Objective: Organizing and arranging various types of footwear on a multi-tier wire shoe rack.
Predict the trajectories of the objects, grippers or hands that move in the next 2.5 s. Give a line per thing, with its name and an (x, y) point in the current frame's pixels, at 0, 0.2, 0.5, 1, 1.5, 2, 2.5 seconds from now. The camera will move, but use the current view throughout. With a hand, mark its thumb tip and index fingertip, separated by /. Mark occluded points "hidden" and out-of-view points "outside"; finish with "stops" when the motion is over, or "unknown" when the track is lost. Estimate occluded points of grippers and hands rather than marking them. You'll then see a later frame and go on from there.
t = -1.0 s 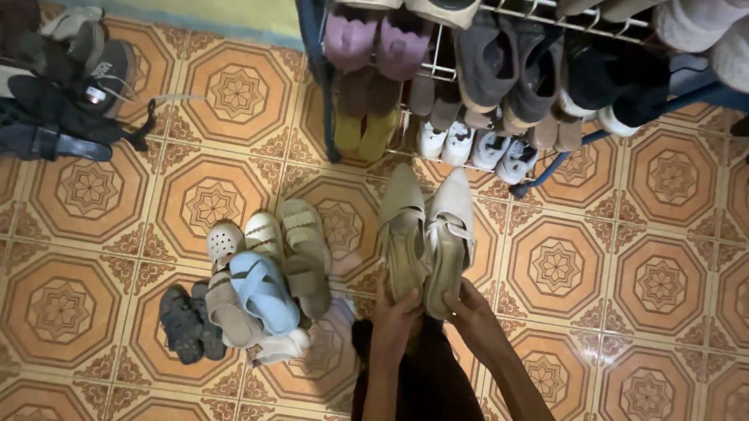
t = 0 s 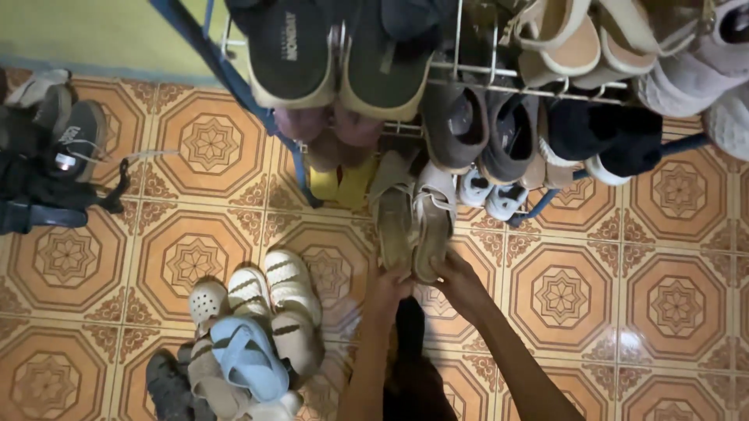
beige pointed mule: (392, 213) (394, 200) (398, 185) (398, 177) (398, 170) (398, 163) (398, 163)
beige pointed mule: (433, 222) (429, 212) (429, 199) hidden hidden hidden hidden
left hand: (402, 264)/(383, 237) (403, 241)/(386, 216) (403, 200)/(388, 181) (397, 174)/(396, 167) (402, 167)/(397, 169) (404, 179)/(385, 167) (474, 158)/(433, 136)
right hand: (435, 257)/(428, 243) (433, 234)/(426, 224) (432, 197)/(428, 187) (420, 179)/(419, 174) (417, 177)/(422, 167) (444, 184)/(456, 179) (500, 181)/(509, 168)

